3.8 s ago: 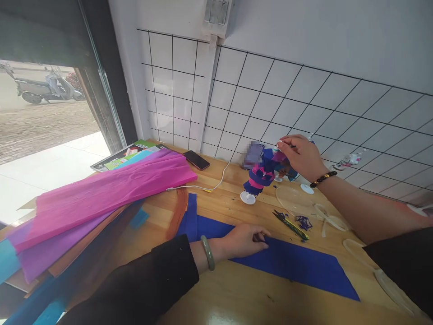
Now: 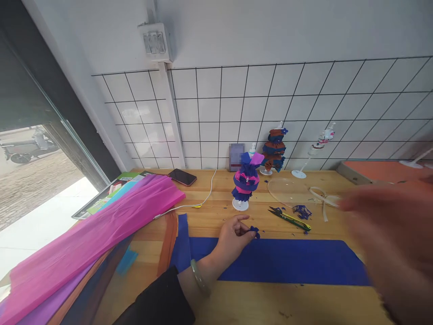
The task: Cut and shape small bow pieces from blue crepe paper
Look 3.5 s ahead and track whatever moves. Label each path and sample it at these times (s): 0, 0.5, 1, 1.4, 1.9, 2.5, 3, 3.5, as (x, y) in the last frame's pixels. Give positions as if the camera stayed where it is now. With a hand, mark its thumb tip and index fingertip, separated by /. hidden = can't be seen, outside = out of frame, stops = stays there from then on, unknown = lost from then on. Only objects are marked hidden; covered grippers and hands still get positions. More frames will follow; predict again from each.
left hand: (258, 234)/(249, 218) (256, 231)/(246, 215) (258, 231)/(255, 232) (253, 223)/(254, 234) (254, 227)/(252, 223) (250, 223)/(249, 221) (250, 229)/(244, 218) (249, 224)/(244, 217)

